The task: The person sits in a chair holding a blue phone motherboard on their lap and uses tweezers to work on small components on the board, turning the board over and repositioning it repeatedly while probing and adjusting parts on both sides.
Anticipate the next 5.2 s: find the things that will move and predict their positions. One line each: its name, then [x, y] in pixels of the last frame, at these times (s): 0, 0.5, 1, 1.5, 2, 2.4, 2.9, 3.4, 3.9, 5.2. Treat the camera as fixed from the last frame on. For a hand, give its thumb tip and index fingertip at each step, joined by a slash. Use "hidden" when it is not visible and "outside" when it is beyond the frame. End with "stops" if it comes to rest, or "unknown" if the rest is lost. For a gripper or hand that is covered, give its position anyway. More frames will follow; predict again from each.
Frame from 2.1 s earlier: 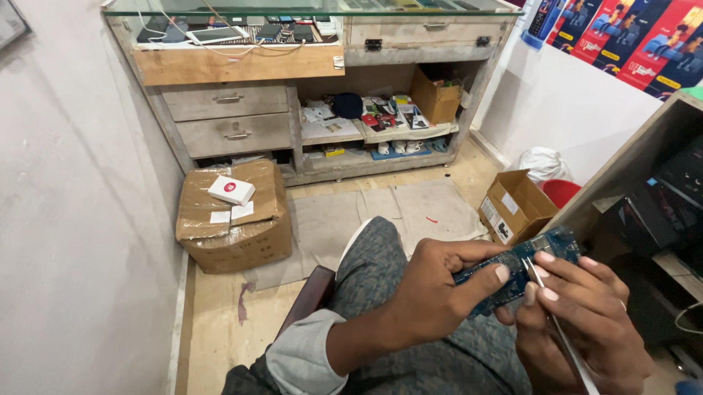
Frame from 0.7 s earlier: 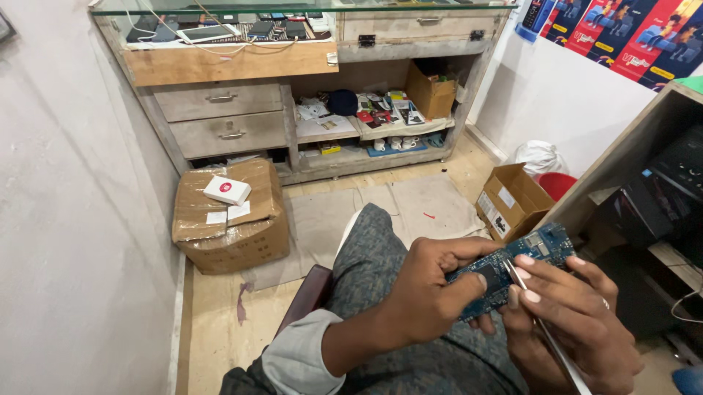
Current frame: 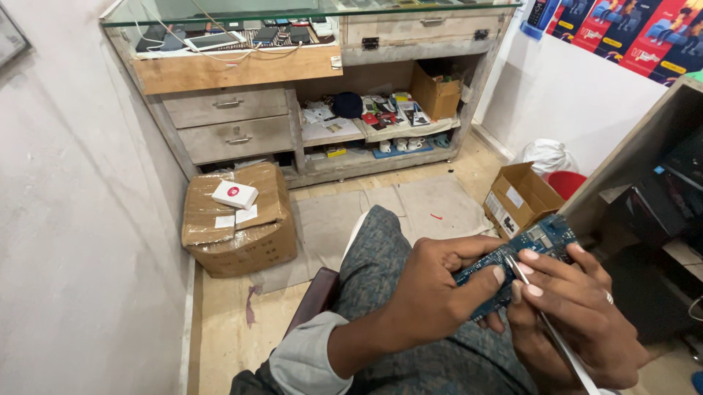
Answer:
metal tweezers: [551, 328] [553, 327] [569, 344] [571, 352] [571, 347] [571, 342] [573, 341] [564, 336] [564, 333] [576, 331]
left hand: [501, 271]/[521, 253] [500, 262]/[522, 255] [486, 267]/[518, 259] [497, 286]/[519, 263] [504, 281]/[523, 260] [508, 276]/[530, 254] [512, 276]/[532, 261] [506, 276]/[526, 256] [508, 276]/[529, 257] [514, 281]/[536, 258]
right hand: [514, 286]/[537, 288] [511, 296]/[536, 288] [522, 288]/[549, 295] [521, 293]/[550, 302] [517, 286]/[540, 292] [519, 280]/[542, 287] [521, 278]/[544, 290] [511, 283]/[533, 287] [515, 285]/[537, 285] [522, 306]/[548, 298]

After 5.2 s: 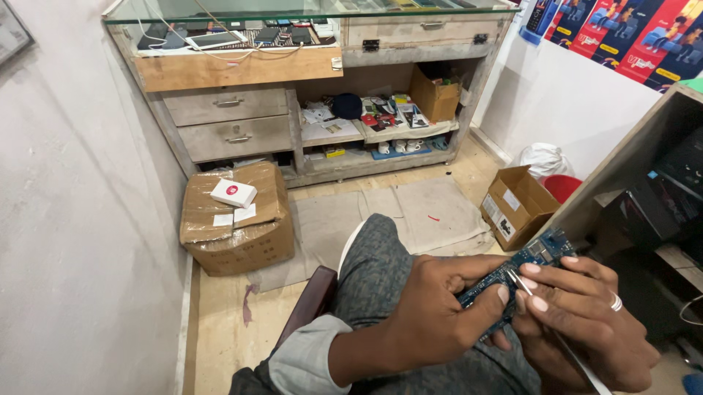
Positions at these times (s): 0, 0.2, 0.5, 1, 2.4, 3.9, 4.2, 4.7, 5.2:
blue phone motherboard: [514, 279] [517, 279] [519, 282] [503, 285] [504, 268] [509, 268] stops
metal tweezers: [562, 340] [565, 342] [573, 355] [561, 360] [568, 337] [558, 342] [558, 340] [566, 350] [567, 346]
left hand: [504, 291]/[526, 269] [508, 291]/[531, 268] [509, 299]/[532, 272] [497, 297]/[517, 272] [497, 278]/[517, 255] [501, 284]/[524, 260] stops
right hand: [512, 315]/[536, 307] [516, 314]/[540, 303] [520, 301]/[546, 312] [503, 308]/[531, 313] [509, 276]/[530, 285] [506, 286]/[532, 297] [503, 280]/[525, 292] [511, 285]/[537, 299] [507, 285]/[534, 297]

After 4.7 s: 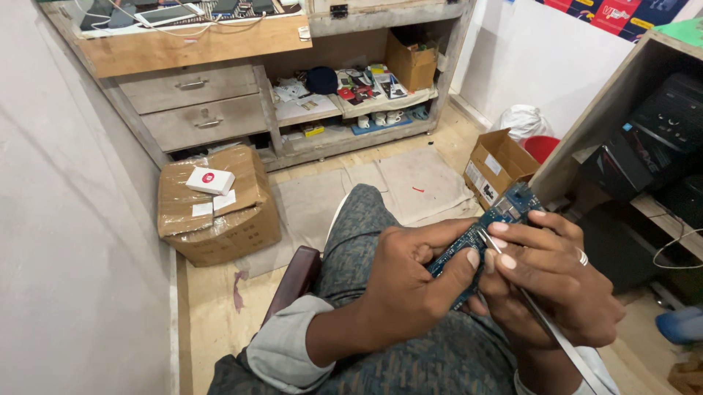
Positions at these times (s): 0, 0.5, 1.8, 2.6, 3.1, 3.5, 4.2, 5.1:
right hand: [484, 252]/[509, 265] [480, 253]/[506, 263] [481, 250]/[504, 260] [481, 251]/[500, 258] stops

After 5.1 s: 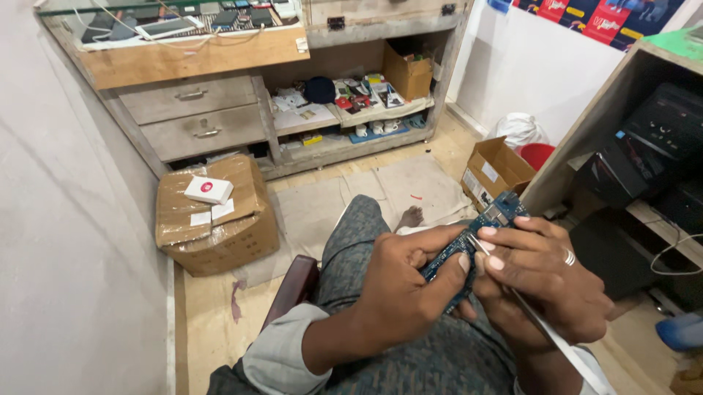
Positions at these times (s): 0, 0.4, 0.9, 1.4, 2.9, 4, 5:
blue phone motherboard: [475, 248] [473, 248] [475, 245] [475, 247] [474, 245] [473, 245] [498, 256]
left hand: [465, 258]/[485, 236] [464, 258]/[488, 235] [468, 256]/[489, 237] [467, 259]/[489, 234] [465, 256]/[487, 235] [465, 255]/[488, 233] [491, 276]/[506, 241]
right hand: [473, 256]/[489, 267] [472, 256]/[490, 267] [473, 255]/[492, 264] [474, 259]/[492, 268] [473, 253]/[489, 263] [473, 253]/[488, 265] [501, 269]/[535, 280]

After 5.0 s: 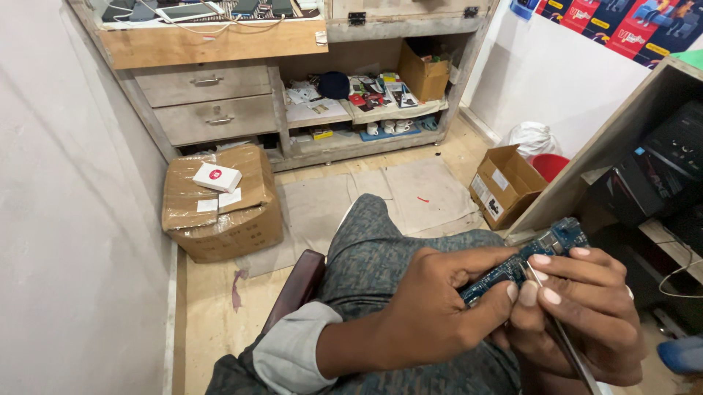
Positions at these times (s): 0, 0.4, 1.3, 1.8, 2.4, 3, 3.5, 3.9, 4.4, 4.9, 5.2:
blue phone motherboard: [521, 270] [518, 268] [503, 233] [510, 242] [516, 251] [515, 264] [514, 274] [513, 273] [511, 274] [509, 269] [503, 266]
metal tweezers: [565, 336] [561, 334] [595, 326] [610, 337] [631, 331] [617, 338] [589, 331] [597, 334] [594, 332] [586, 328] [578, 321]
left hand: [513, 290]/[530, 255] [508, 289]/[520, 254] [491, 254]/[503, 229] [496, 258]/[518, 231] [503, 269]/[527, 236] [505, 280]/[529, 248] [506, 291]/[532, 255] [506, 290]/[532, 257] [502, 291]/[531, 255] [500, 286]/[530, 252] [497, 282]/[524, 249]
right hand: [520, 283]/[556, 297] [519, 278]/[559, 289] [535, 273]/[563, 272] [577, 283]/[595, 271] [582, 278]/[644, 282] [564, 281]/[591, 284] [538, 272]/[566, 274] [543, 274]/[571, 279] [541, 275]/[571, 279] [534, 272]/[562, 273] [525, 271]/[555, 267]

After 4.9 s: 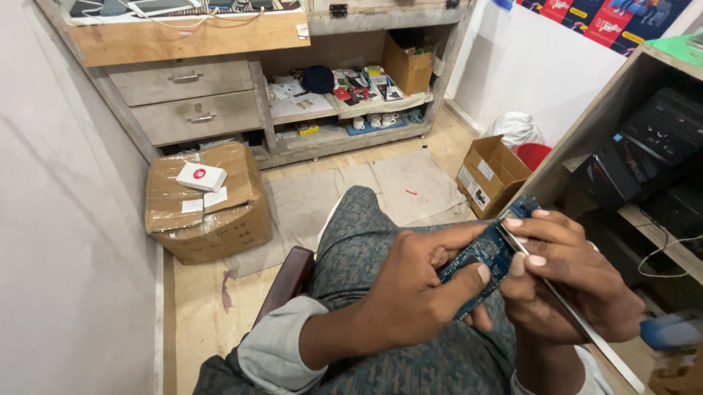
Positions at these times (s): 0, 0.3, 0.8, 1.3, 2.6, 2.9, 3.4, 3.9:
metal tweezers: [568, 307] [561, 301] [564, 304] [565, 303] [563, 303] [561, 301] [561, 301] [568, 322]
right hand: [517, 255]/[544, 254] [509, 255]/[538, 249] [510, 252]/[542, 250] [512, 255]/[543, 253] [515, 251]/[542, 249] [511, 250]/[539, 246] [513, 245]/[536, 245] [512, 271]/[545, 273]

